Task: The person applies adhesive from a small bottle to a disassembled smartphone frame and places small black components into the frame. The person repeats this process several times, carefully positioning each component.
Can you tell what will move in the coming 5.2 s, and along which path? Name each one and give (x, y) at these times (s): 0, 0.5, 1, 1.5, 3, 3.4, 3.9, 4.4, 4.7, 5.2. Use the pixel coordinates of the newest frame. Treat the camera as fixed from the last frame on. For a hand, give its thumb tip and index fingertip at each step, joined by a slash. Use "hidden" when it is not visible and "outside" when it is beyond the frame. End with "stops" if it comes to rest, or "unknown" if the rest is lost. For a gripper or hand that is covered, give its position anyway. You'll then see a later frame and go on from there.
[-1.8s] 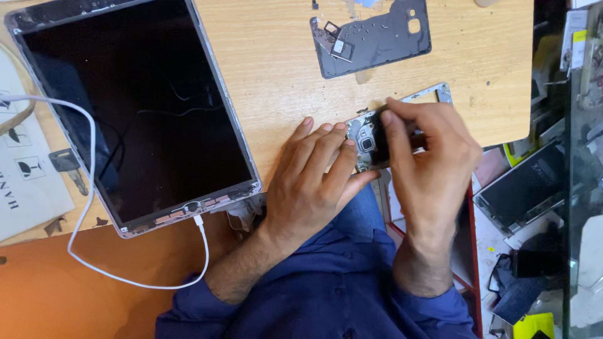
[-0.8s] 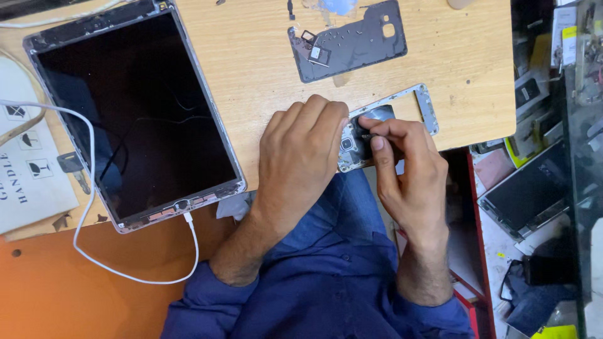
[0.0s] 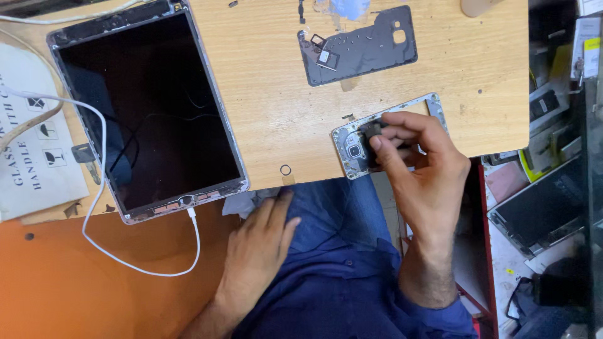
silver smartphone frame: (390, 136) (380, 129) (374, 121) (376, 121) (378, 129) (380, 134) (379, 138) (384, 132) stops
small dark razor blade: (371, 130) (342, 119) (325, 121) (321, 122) (326, 142) (327, 144) (327, 142) (441, 89) (434, 77) (434, 77)
small squeeze bottle with green nozzle: (478, 6) (478, 6) (478, 6) (478, 6) (478, 6) (478, 6) (478, 6) (478, 6) outside (468, 116)
left hand: (300, 220)/(289, 196) (350, 173)/(333, 144) (344, 170)/(327, 148) (341, 168)/(328, 146) (339, 169)/(330, 157) (338, 168)/(324, 166) (335, 166)/(321, 164) (337, 158)/(327, 159) (358, 171)/(355, 152) (339, 163)/(338, 153)
right hand: (378, 138)/(391, 118) (350, 124)/(358, 113) (336, 128)/(344, 119) (337, 128)/(339, 115) (345, 137)/(332, 127) (344, 147)/(332, 134) (340, 142)/(332, 132) (454, 85)/(462, 67) (478, 9)/outside (426, 131)/(461, 89)

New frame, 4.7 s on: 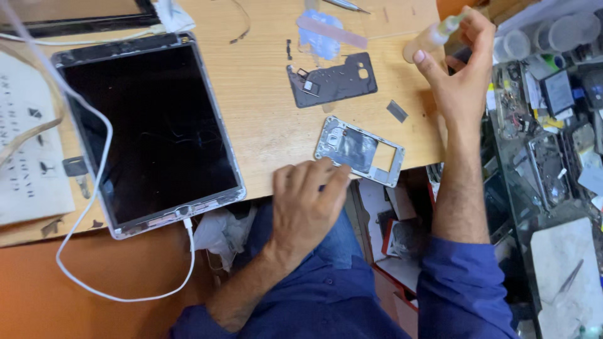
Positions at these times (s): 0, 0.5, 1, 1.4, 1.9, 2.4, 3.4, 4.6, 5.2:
silver smartphone frame: (360, 152) (360, 152) (360, 152) (360, 152) (360, 152) (360, 152) (360, 152) (370, 134) (374, 135)
small dark razor blade: (397, 111) (397, 111) (397, 111) (397, 111) (397, 111) (397, 111) (397, 111) (397, 111) (408, 96)
small squeeze bottle with green nozzle: (429, 40) (425, 139) (407, 141) (408, 136) (410, 123) (409, 122) (427, 132) (435, 31) (431, 45)
left hand: (345, 183)/(343, 165) (326, 179)/(325, 169) (332, 191)/(326, 171) (330, 186)/(326, 171) (329, 187)/(326, 173) (329, 187)/(326, 171) (327, 185)/(324, 171) (353, 164)/(342, 94) (359, 169)/(337, 113)
right hand: (422, 59)/(461, 23) (397, 147)/(420, 114) (391, 152)/(394, 120) (392, 153)/(396, 121) (395, 140)/(403, 107) (394, 137)/(401, 106) (417, 146)/(425, 115) (434, 50)/(471, 28) (414, 100)/(420, 88)

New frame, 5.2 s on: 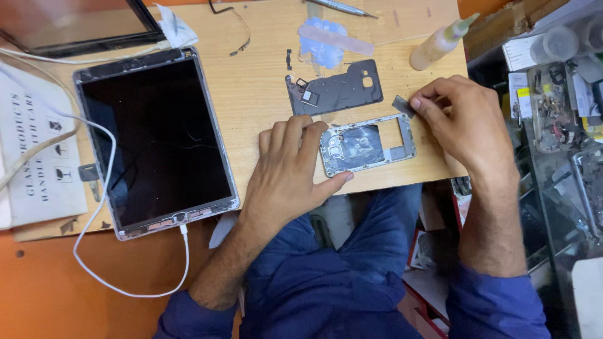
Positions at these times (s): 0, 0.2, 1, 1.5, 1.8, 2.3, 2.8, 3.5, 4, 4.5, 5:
silver smartphone frame: (367, 145) (368, 148) (373, 150) (364, 155) stops
small dark razor blade: (403, 105) (405, 102) (434, 111) (344, 144) (345, 144) (337, 146) (333, 145) (333, 144) (329, 145) stops
left hand: (347, 180)/(323, 124) (346, 186)/(323, 131) (349, 194)/(330, 135) (340, 200)/(320, 143) (341, 200)/(319, 143) (338, 202)/(319, 146) (335, 200)/(318, 145) (334, 200)/(317, 146) (335, 200)/(312, 145) stops
right hand: (411, 110)/(417, 97) (416, 113)/(424, 103) (433, 122)/(446, 112) (348, 149)/(356, 134) (347, 146)/(353, 137) (339, 149)/(345, 138) (336, 150)/(339, 137) (335, 149)/(338, 138) (333, 148)/(336, 137) (331, 146)/(333, 133) (329, 147)/(330, 134)

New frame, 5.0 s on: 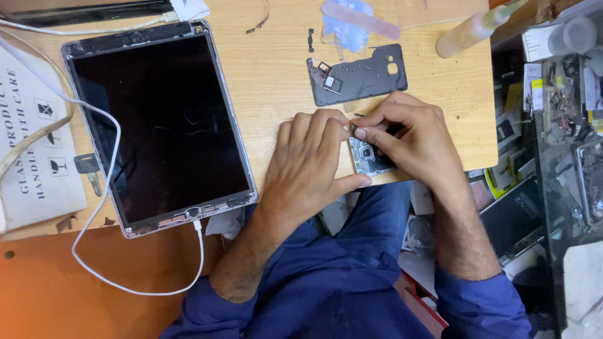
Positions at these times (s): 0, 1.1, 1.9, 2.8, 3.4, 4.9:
small dark razor blade: (354, 129) (353, 141) (355, 152) (354, 165) (356, 168) (357, 179)
left hand: (364, 187)/(344, 130) (362, 185)/(343, 130) (364, 186)/(343, 127) (360, 189)/(362, 124) (354, 187)/(367, 128) (353, 188)/(369, 132)
right hand: (360, 134)/(361, 120) (360, 142)/(361, 133) (363, 161)/(359, 149) (366, 169)/(363, 161) (366, 173)/(363, 165) (374, 183)/(361, 178)

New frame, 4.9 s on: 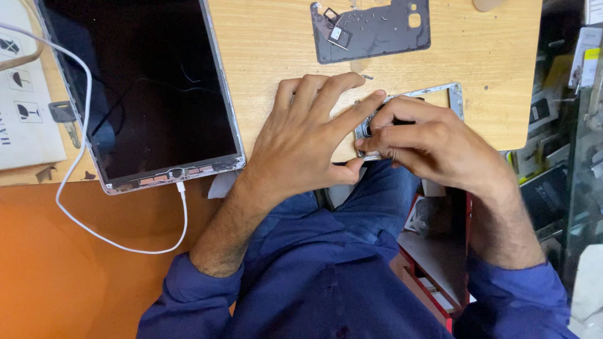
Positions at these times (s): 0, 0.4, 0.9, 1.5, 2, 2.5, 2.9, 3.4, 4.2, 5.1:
silver smartphone frame: (409, 121) (407, 122) (410, 126) (408, 124) (403, 123) (408, 125) (407, 127) (408, 128) (407, 126) (427, 151)
small dark razor blade: (361, 151) (360, 151) (366, 131) (359, 110) (357, 114) (357, 117) (359, 108) (356, 117) (354, 120) (437, 194)
left hand: (356, 160)/(380, 95) (356, 159)/(380, 94) (356, 166)/(360, 95) (360, 162)/(353, 93) (356, 160)/(348, 100) (358, 162)/(344, 105) (357, 163)/(345, 100) (357, 162)/(343, 101) (358, 162)/(347, 94) (392, 234)/(398, 166)
right hand: (380, 157)/(366, 149) (380, 153)/(366, 147) (374, 135)/(370, 121) (367, 114)/(366, 98) (366, 117)/(364, 105) (365, 118)/(363, 106) (370, 109)/(364, 101) (367, 115)/(363, 106) (365, 123)/(361, 113) (445, 194)/(441, 187)

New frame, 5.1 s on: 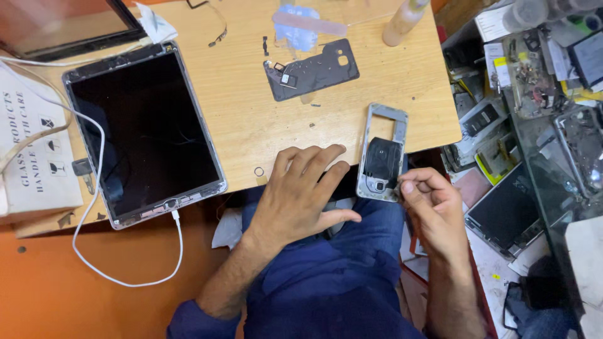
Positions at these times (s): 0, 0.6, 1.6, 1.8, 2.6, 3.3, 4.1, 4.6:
silver smartphone frame: (382, 153) (343, 150) (353, 140) stops
small dark razor blade: (399, 187) (420, 113) (393, 116) (388, 113) (392, 113) (388, 117) stops
left hand: (358, 223)/(346, 163) (355, 182)/(341, 122) (363, 172)/(342, 113) stops
right hand: (405, 186)/(402, 181) (421, 110)/(421, 104) (395, 117)/(402, 113) (391, 113)/(397, 108) (391, 114)/(397, 110) (391, 116)/(397, 113) (391, 118)/(398, 114) (390, 113)/(395, 111)

